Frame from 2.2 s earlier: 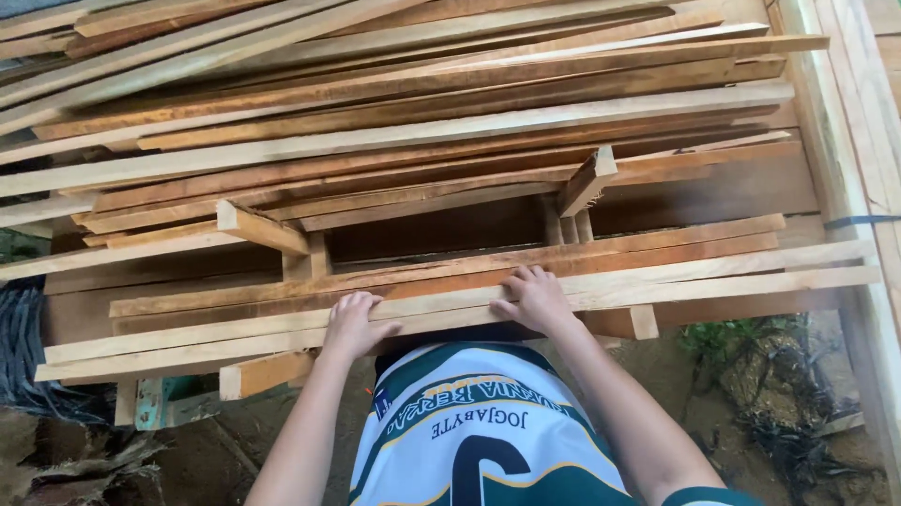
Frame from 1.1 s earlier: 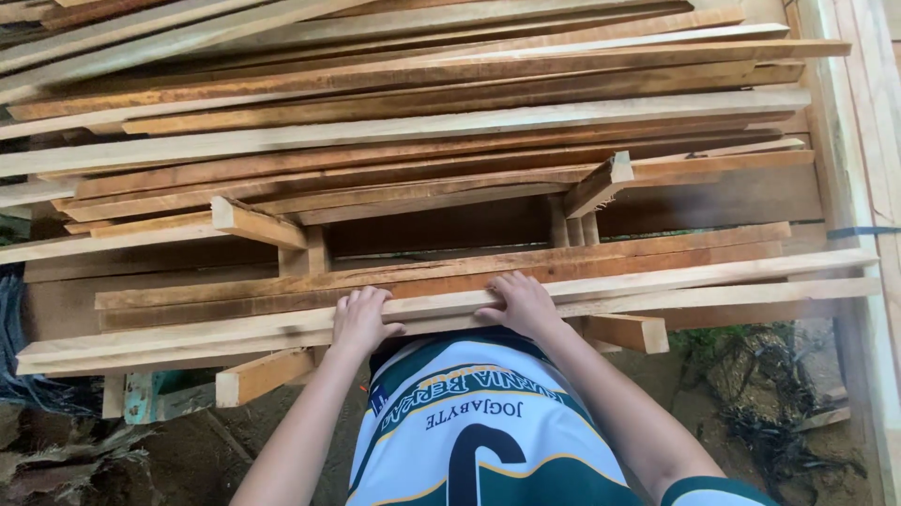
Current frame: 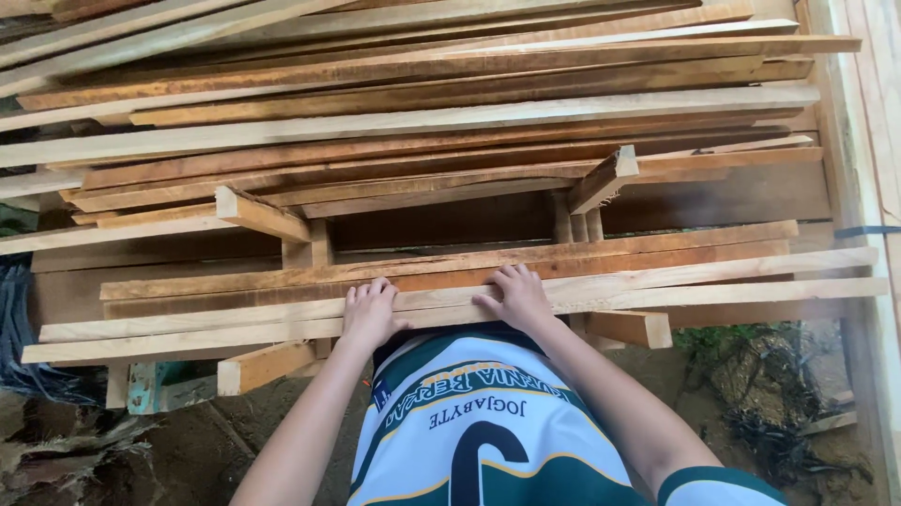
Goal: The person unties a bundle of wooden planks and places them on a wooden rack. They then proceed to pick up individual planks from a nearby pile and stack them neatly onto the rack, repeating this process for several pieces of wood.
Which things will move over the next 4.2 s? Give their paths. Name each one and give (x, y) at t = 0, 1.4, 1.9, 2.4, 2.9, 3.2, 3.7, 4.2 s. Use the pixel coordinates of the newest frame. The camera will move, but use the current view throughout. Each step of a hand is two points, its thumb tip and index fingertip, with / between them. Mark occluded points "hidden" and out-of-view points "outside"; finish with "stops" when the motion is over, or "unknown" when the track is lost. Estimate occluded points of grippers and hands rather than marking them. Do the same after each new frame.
left hand: (408, 325)/(395, 293) (406, 326)/(399, 304) (411, 326)/(406, 301) (412, 331)/(401, 296) (431, 336)/(429, 293) (430, 335)/(429, 297) (366, 157)/(350, 132) (361, 156)/(353, 129)
right hand: (479, 297)/(486, 283) (472, 305)/(477, 296) (476, 308)/(473, 293) (466, 303)/(467, 289) (450, 273)/(477, 264) (444, 278)/(476, 268) (473, 155)/(480, 126) (460, 146)/(464, 106)

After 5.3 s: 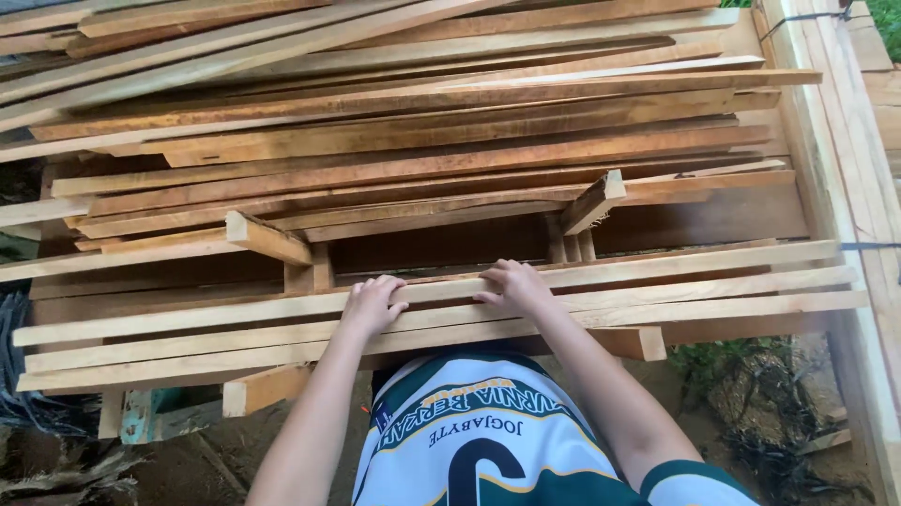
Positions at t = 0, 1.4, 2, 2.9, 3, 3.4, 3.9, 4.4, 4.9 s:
left hand: (402, 308)/(403, 286) (409, 320)/(398, 293) (423, 355)/(411, 294) (428, 325)/(407, 278) (426, 327)/(408, 282) (431, 336)/(407, 281) (435, 347)/(407, 282) (431, 319)/(415, 294) (421, 301)/(414, 295)
right hand: (480, 297)/(482, 278) (470, 301)/(471, 288) (466, 306)/(470, 290) (462, 301)/(471, 292) (460, 304)/(465, 291) (462, 310)/(460, 290) (458, 312)/(463, 289) (469, 300)/(474, 283) (470, 295)/(471, 285)

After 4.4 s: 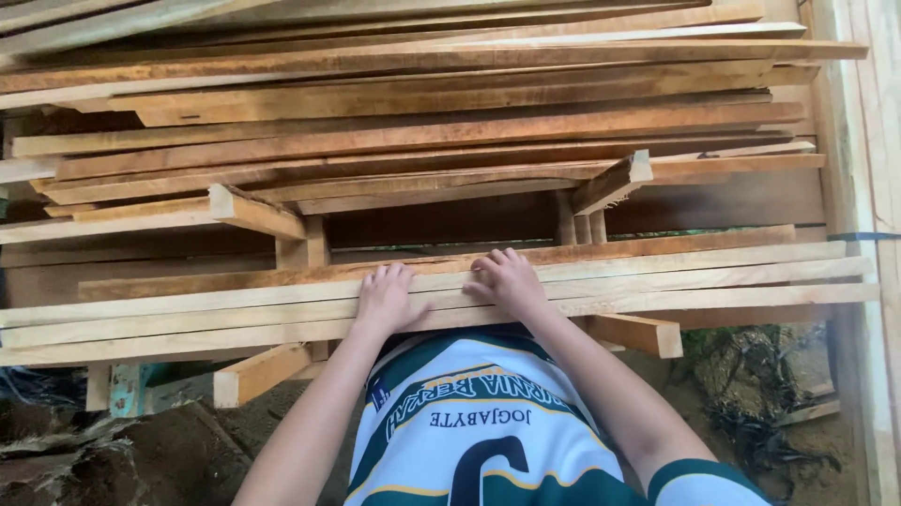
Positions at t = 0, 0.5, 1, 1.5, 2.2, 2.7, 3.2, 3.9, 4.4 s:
left hand: (428, 305)/(412, 278) (418, 285)/(411, 279) (424, 289)/(412, 288) (427, 294)/(418, 291) (436, 298)/(419, 276) (437, 300)/(416, 277) (435, 299)/(411, 258) stops
right hand: (469, 287)/(474, 270) (470, 283)/(471, 271) (452, 273)/(480, 268) (438, 274)/(483, 278) (459, 292)/(457, 265) (458, 295)/(462, 273) (451, 294)/(455, 275) (447, 287)/(441, 268) (446, 281)/(446, 271)

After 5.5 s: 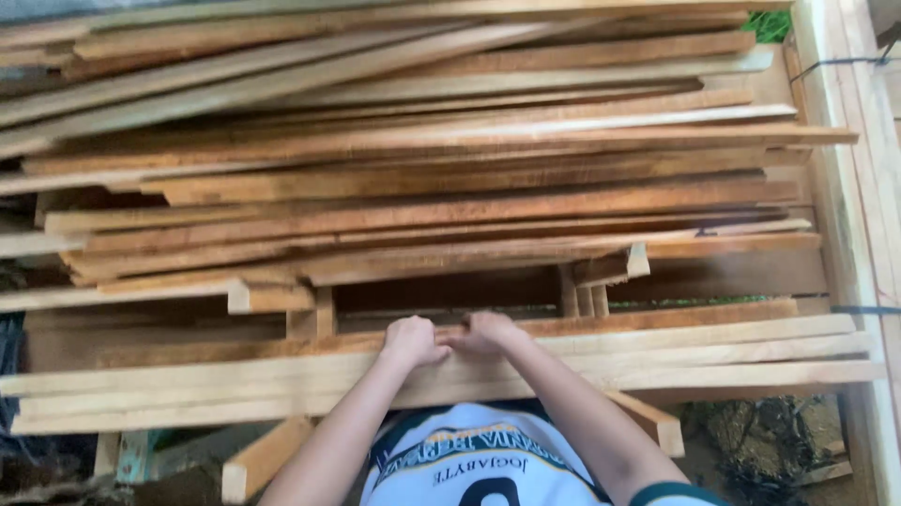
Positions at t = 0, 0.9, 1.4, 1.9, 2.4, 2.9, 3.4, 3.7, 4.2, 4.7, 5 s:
pale plank with pinkish ends: hidden outside outside outside (453, 48) (462, 170) (459, 319) (455, 337) (458, 336) (455, 333) (453, 328)
beige wooden plank: (352, 65) (399, 51) (411, 105) (405, 113) stops
golden tan wooden plank: (408, 20) (408, 20) (461, 43) (430, 91) stops
left hand: (445, 351)/(425, 342) (392, 77)/(379, 50) (394, 111)/(394, 103) (373, 18)/outside (384, 78)/(371, 74) (440, 201)/(420, 180) (439, 325)/(425, 304) (441, 341)/(436, 328) (436, 338)/(432, 326) (439, 352)/(427, 325) (438, 349)/(424, 323)
right hand: (444, 341)/(467, 329) (473, 63)/(479, 14) (497, 93)/(503, 78) (494, 13)/outside (526, 72)/(540, 64) (480, 190)/(498, 143) (455, 322)/(484, 305) (459, 342)/(477, 322) (459, 341)/(466, 316) stops

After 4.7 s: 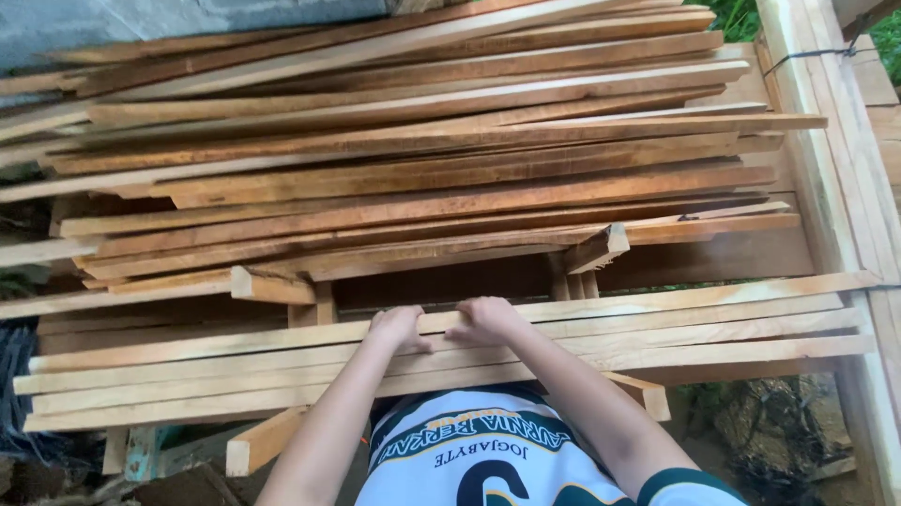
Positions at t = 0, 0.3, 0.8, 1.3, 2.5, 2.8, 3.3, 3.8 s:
left hand: (434, 346)/(422, 321) (433, 343)/(419, 319) (429, 347)/(409, 311) (427, 339)/(413, 319) (451, 368)/(419, 310) (454, 368)/(423, 307) (421, 392)/(421, 320) (416, 386)/(418, 315)
right hand: (449, 336)/(461, 317) (454, 332)/(461, 313) (441, 333)/(448, 311) (446, 327)/(451, 312) (444, 311)/(458, 311) (448, 325)/(455, 309) (437, 393)/(452, 319) (460, 385)/(449, 314)

